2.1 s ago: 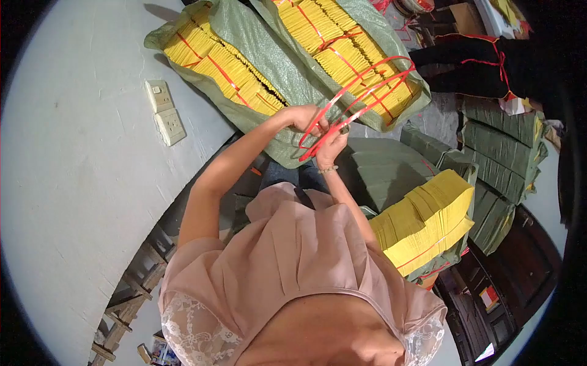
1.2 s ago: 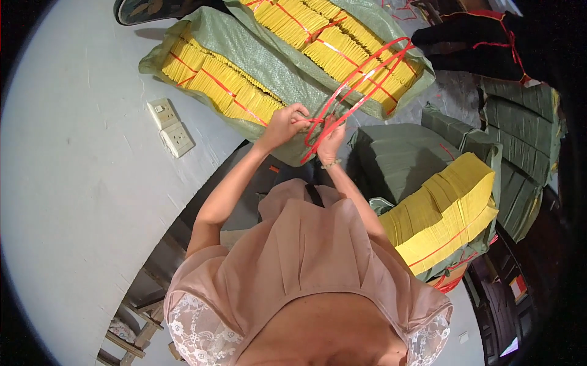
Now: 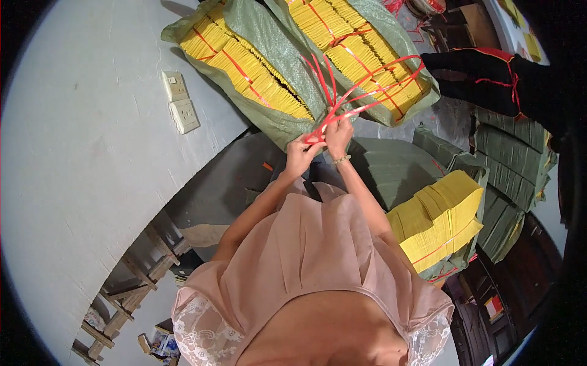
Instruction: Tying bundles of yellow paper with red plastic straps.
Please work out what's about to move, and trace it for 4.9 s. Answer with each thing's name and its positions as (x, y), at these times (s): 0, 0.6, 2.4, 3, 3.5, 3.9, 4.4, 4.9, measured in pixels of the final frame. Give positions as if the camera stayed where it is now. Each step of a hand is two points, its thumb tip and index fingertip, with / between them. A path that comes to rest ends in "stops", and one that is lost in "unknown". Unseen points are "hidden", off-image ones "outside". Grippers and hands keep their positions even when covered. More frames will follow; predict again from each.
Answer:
bunch of red plastic straps: (349, 102) (344, 77) (341, 84) (345, 83) (343, 84) (344, 83) stops
left hand: (321, 145)/(322, 138) (309, 110)/(315, 113) (311, 105)/(322, 118) (317, 104)/(318, 113) (322, 127)/(316, 113) (318, 118)/(320, 111) stops
right hand: (330, 114)/(335, 112) (333, 115)/(337, 113) (328, 125)/(327, 105) (322, 124)/(325, 111) (327, 119)/(326, 115) stops

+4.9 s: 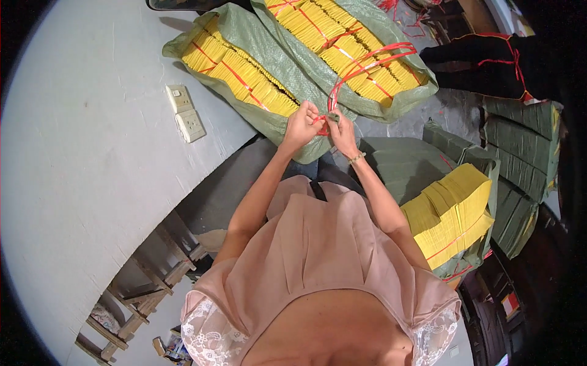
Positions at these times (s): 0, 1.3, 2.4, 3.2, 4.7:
bunch of red plastic straps: (345, 80) (352, 85) (352, 89) (352, 93) (358, 92)
left hand: (323, 121)/(319, 113) (311, 128)/(310, 124) (331, 137)/(331, 124) (332, 137)/(335, 128) (323, 130)/(323, 127)
right hand: (329, 120)/(329, 116) (334, 118)/(334, 116) (342, 115)/(336, 115) (329, 132)/(327, 136) (341, 115)/(339, 122)

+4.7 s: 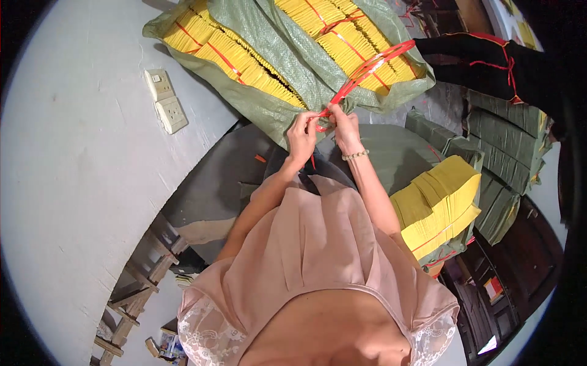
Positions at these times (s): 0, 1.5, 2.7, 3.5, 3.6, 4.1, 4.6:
bunch of red plastic straps: (354, 81) (369, 93) (367, 93) (355, 60) (351, 62) (362, 69) (345, 100)
left hand: (315, 119)/(316, 115) (305, 132)/(304, 130) (310, 129)/(319, 129) (299, 112)/(303, 126) (297, 114)/(300, 128) (275, 123)/(284, 127) (295, 158)/(299, 153)
right hand: (334, 103)/(332, 110) (344, 98)/(346, 98) (366, 90)/(360, 96) (342, 76)/(343, 72) (341, 74)/(343, 71) (355, 76)/(349, 81) (349, 93)/(339, 95)

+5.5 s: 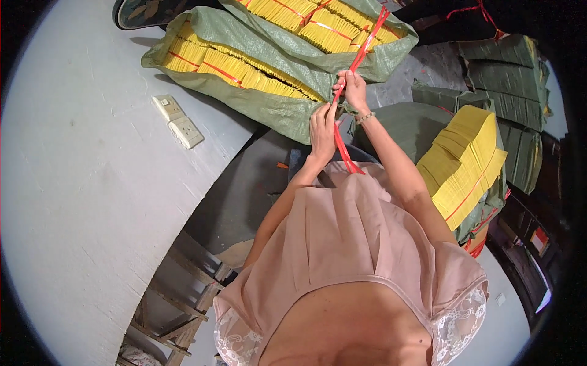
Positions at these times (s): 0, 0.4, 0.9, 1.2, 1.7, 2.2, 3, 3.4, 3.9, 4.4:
bunch of red plastic straps: (347, 81) (351, 60) (342, 53) (346, 61) (335, 51) (341, 65) (344, 68) (345, 68) (350, 75) (342, 75)
left hand: (334, 122)/(333, 106) (297, 98)/(309, 100) (305, 96)/(314, 103) (325, 93)/(316, 92) (319, 90)/(323, 98) (316, 103)/(317, 100) (320, 99)/(318, 93) (322, 100)/(320, 93) (324, 104)/(323, 94) (311, 114)/(315, 108)
right hand: (349, 70)/(338, 74) (350, 67)/(347, 73) (336, 66)/(338, 72) (338, 75)/(337, 77) (328, 87)/(334, 87) (334, 88)/(333, 89) (327, 91)/(324, 93) (331, 87)/(330, 81) (352, 86)/(352, 85) (363, 94)/(362, 104)

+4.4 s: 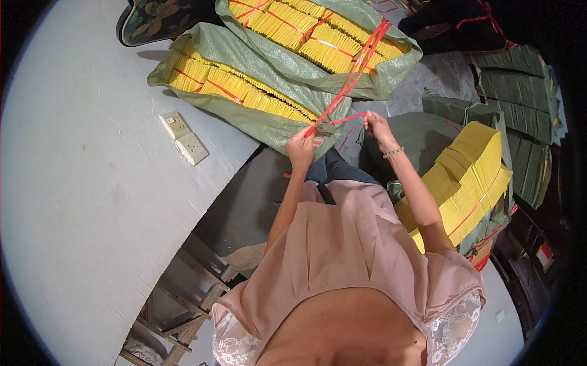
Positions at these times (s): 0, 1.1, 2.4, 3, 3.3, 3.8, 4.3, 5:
bunch of red plastic straps: (344, 91) (313, 86) (318, 78) (366, 81) (323, 62) (325, 63) (327, 71) (324, 75)
left hand: (312, 131)/(316, 125) (297, 124)/(306, 131) (303, 122)/(310, 126) (347, 116)/(339, 113) (294, 93)/(308, 93) (326, 116)/(327, 114) (323, 118)/(327, 119) (304, 119)/(313, 115)
right hand: (366, 110)/(364, 121) (331, 81)/(336, 88) (350, 80)/(352, 87) (323, 152)/(324, 149) (309, 130)/(314, 126) (309, 110)/(322, 122) (312, 100)/(318, 110) (312, 94)/(317, 103)

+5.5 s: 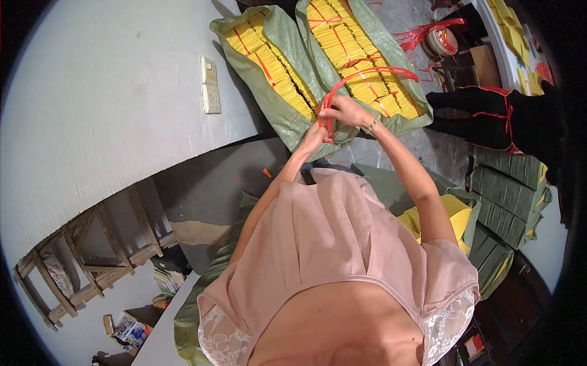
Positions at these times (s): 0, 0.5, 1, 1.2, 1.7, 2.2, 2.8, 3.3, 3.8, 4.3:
bunch of red plastic straps: (343, 82) (345, 81) (342, 90) (347, 102) (365, 116) (360, 107) (360, 116) (346, 99) (341, 96) (355, 104)
left hand: (326, 130)/(330, 127) (330, 124)/(333, 133) (326, 127)/(329, 129) (330, 135)/(329, 135) (325, 131)/(328, 127) (329, 129)/(331, 124) (314, 146)/(317, 142) (317, 119)/(324, 120) (320, 127)/(328, 136) (331, 134)/(335, 147)
right hand: (322, 115)/(325, 113) (326, 119)/(331, 120) (335, 132)/(338, 133) (334, 130)/(334, 130) (334, 129)/(330, 129) (339, 123)/(337, 121) (338, 131)/(336, 128) (347, 109)/(348, 114) (336, 101)/(337, 106) (342, 98)/(343, 108)

